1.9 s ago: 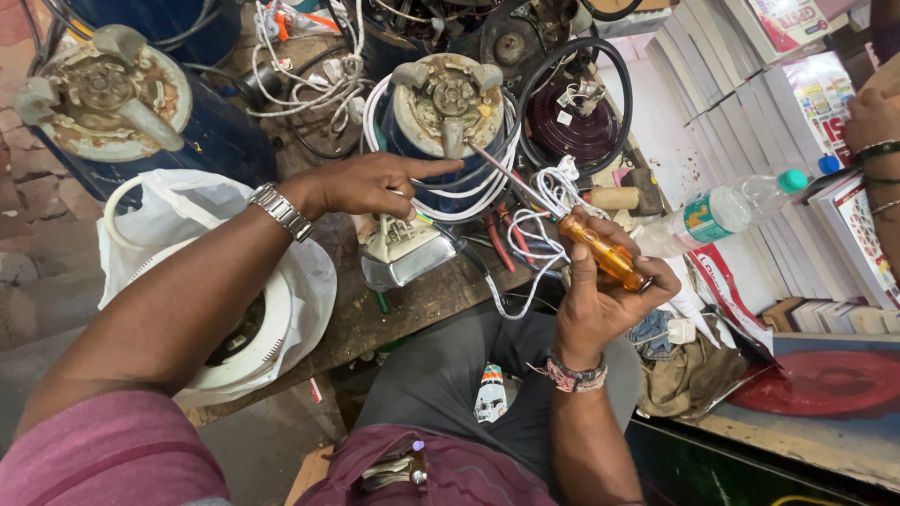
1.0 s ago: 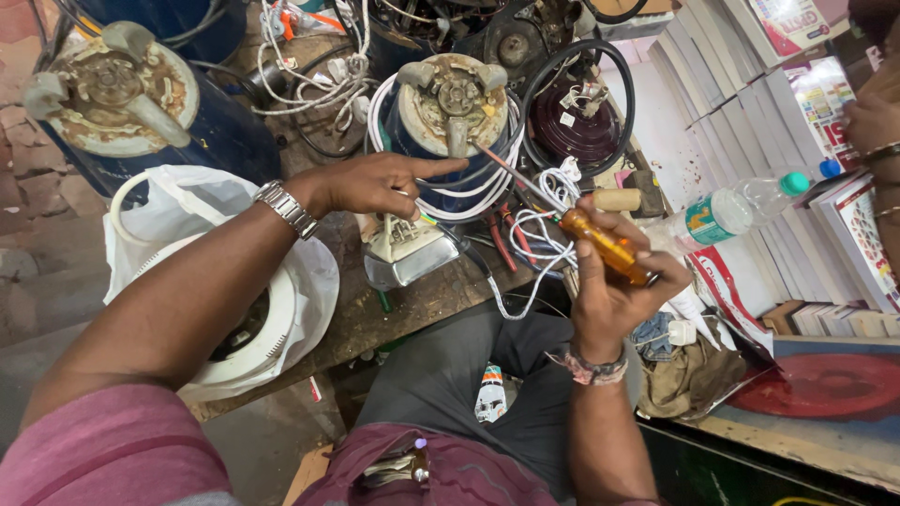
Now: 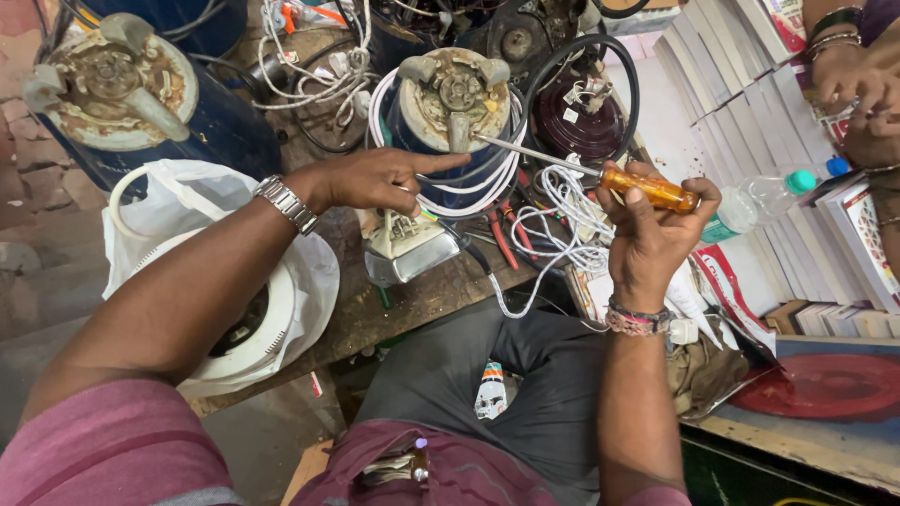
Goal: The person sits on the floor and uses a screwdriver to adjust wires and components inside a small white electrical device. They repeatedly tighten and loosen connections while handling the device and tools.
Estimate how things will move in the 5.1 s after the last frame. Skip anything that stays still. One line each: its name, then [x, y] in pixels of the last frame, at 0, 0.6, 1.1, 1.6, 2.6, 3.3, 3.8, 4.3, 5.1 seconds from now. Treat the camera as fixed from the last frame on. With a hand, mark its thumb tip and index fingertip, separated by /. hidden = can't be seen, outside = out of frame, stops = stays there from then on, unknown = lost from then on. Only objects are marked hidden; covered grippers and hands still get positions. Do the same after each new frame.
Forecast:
orange-handled screwdriver: [605, 174] [576, 222] [590, 235] [581, 243] [569, 247] [563, 253] [533, 241] [484, 218] [503, 243]
left hand: [411, 216]/[467, 158] [412, 217]/[468, 154] [416, 213]/[461, 169] [417, 212]/[460, 168] [415, 215]/[458, 186] [413, 217]/[457, 185] [416, 217]/[457, 186] [418, 214]/[454, 184] [418, 210]/[458, 178]
right hand: [636, 190]/[685, 182] [583, 242]/[637, 255] [604, 258]/[665, 269] [606, 263]/[664, 271] [594, 266]/[652, 266] [584, 279]/[647, 285] [544, 271]/[599, 262] [497, 252]/[498, 220] [506, 271]/[531, 264]

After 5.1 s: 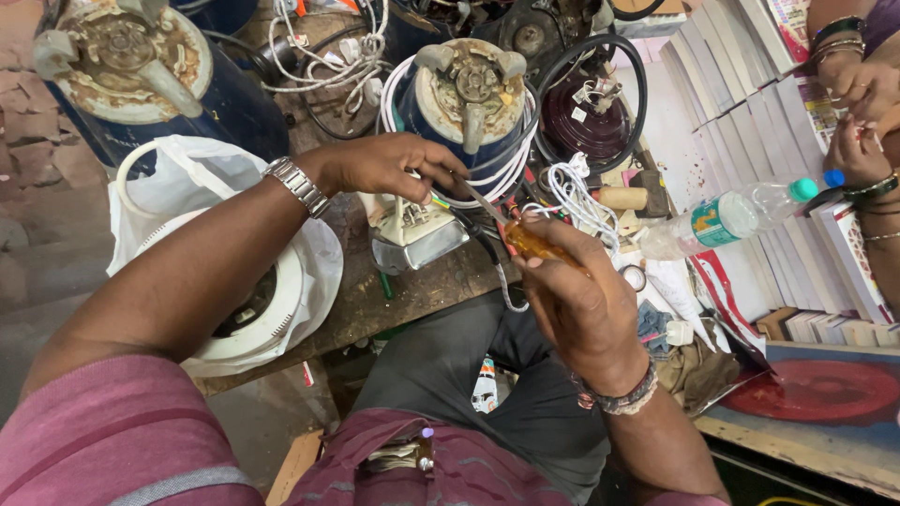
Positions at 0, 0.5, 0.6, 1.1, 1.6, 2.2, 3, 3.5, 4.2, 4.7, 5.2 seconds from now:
orange-handled screwdriver: [515, 235] [537, 236] [563, 244] [548, 267] [527, 241] [520, 235] [518, 232] [509, 228] [507, 215] [498, 209] [494, 210]
left hand: [426, 201]/[466, 171] [424, 205]/[473, 150] [426, 205]/[461, 170] [424, 206]/[432, 207] [425, 206]/[433, 208] [426, 205]/[434, 206] [425, 205]/[433, 207] [421, 203]/[431, 205] stops
right hand: [515, 264]/[543, 256] [543, 265]/[578, 258] [573, 278]/[613, 266] [575, 297]/[641, 279] [549, 269]/[599, 240] [541, 259]/[594, 231] [541, 255]/[588, 229] [532, 252]/[567, 225] [518, 230]/[567, 174] [505, 229]/[558, 170] [511, 234]/[542, 180]

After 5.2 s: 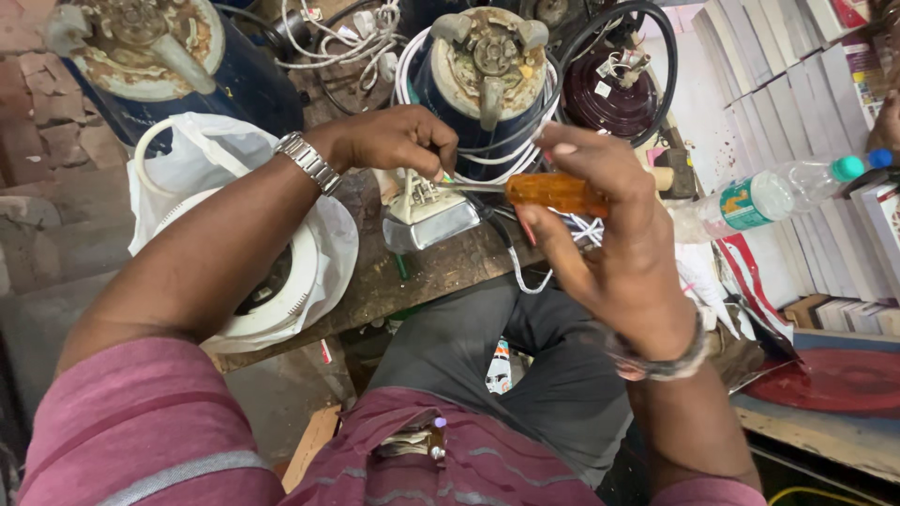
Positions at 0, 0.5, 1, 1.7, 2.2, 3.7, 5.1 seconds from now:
orange-handled screwdriver: [516, 190] [479, 210] [493, 189] [507, 188] [512, 187] [507, 180] [502, 176]
right hand: [533, 215]/[568, 158] [473, 244]/[485, 174] [489, 229]/[530, 154] [523, 211]/[539, 156] [513, 212]/[561, 142] [512, 212]/[541, 139] [502, 191]/[510, 134]

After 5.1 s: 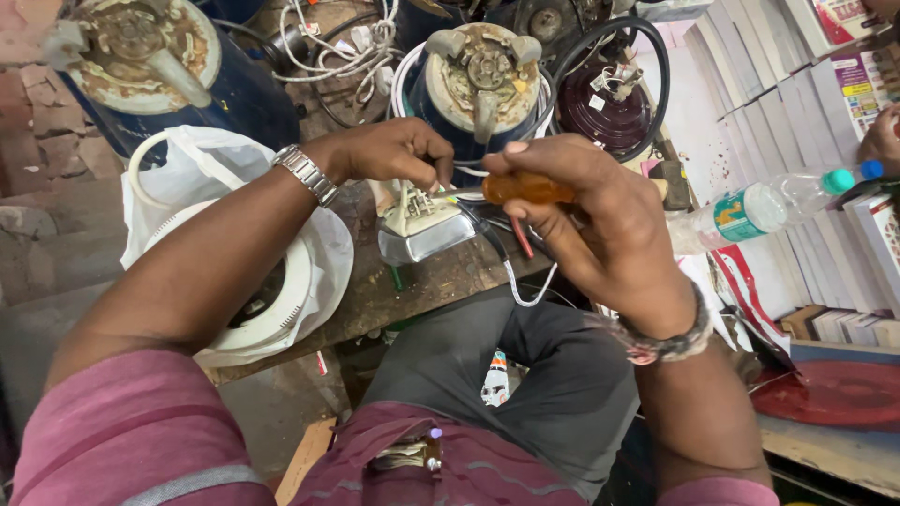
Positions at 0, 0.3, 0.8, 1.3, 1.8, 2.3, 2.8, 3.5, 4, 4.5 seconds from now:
orange-handled screwdriver: [495, 188] [494, 187] [504, 175] [500, 187] [509, 187] [530, 216] [496, 207] [472, 184] [459, 176] [445, 167]
left hand: [431, 187]/[443, 193] [431, 186]/[442, 192] [431, 186]/[443, 191] [430, 190]/[442, 193] [433, 187]/[442, 192] [444, 185]/[450, 190] [442, 186]/[450, 190] [445, 182]/[452, 186] [447, 183]/[451, 186] [453, 181]/[473, 164]
right hand: [495, 204]/[502, 148] [517, 204]/[526, 154] [512, 188]/[531, 130] [512, 199]/[532, 153] [510, 199]/[555, 141] [543, 232]/[608, 168] [502, 218]/[539, 158] [488, 216]/[500, 166] [465, 200]/[424, 163] [464, 193]/[434, 136]

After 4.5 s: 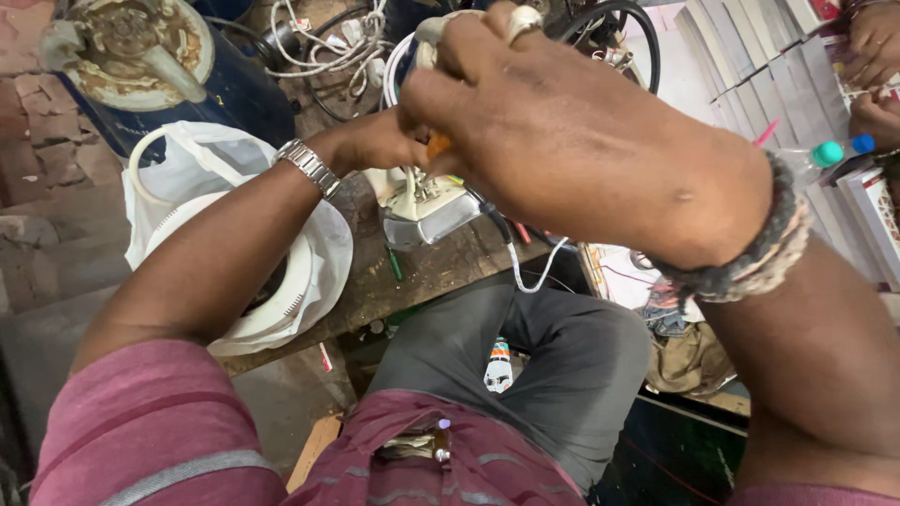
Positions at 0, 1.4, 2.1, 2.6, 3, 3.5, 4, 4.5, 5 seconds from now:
orange-handled screwdriver: [436, 146] [419, 142] [426, 162] [426, 158] [432, 158] [447, 143] [462, 147] [555, 168] [478, 280]
left hand: [448, 170]/[467, 152] [440, 169]/[460, 133] [436, 172]/[451, 146] [438, 166]/[457, 140] [436, 170]/[447, 151] [434, 158]/[451, 156] [426, 167]/[431, 172] [435, 165]/[440, 168] [433, 166]/[437, 168]
right hand: [456, 171]/[425, 117] [426, 51]/[405, 55] [422, 46]/[418, 55] [426, 24]/[401, 27] [384, 42]/[399, 49] [448, 102]/[484, 35] [486, 144]/[483, 124] [614, 200]/[602, 168] [487, 311]/[475, 285]

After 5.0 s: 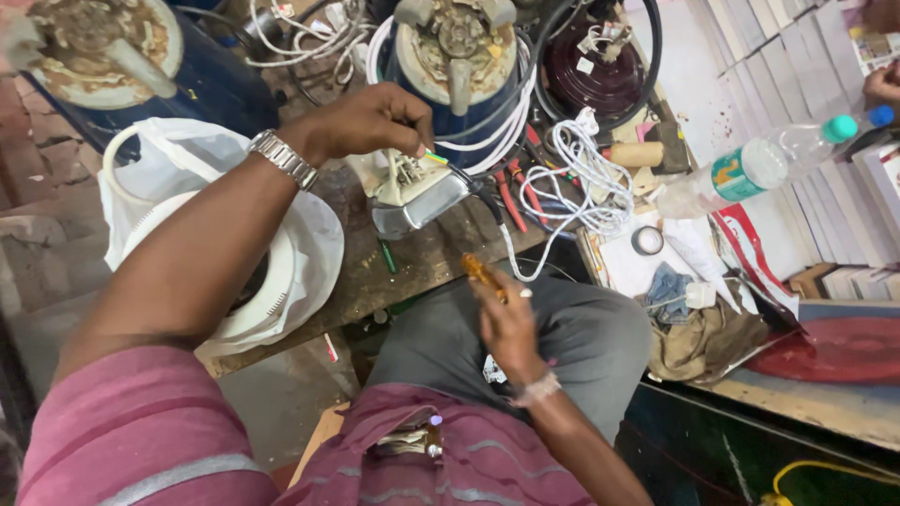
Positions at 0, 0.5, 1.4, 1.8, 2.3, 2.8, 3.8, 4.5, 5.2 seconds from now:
orange-handled screwdriver: [475, 268] [452, 261] [445, 235] stops
small white electric iron: [413, 191] [413, 194] [395, 194] [396, 198] [402, 200] [410, 198] [416, 193] [400, 195] [397, 203]
right hand: [485, 301]/[471, 274] [462, 306]/[446, 275] [428, 200]/[412, 187] [430, 182]/[435, 187] [430, 189]/[419, 183] [564, 225]/[566, 219] [505, 220]/[509, 208] [435, 182]/[446, 181] [421, 191]/[431, 183]

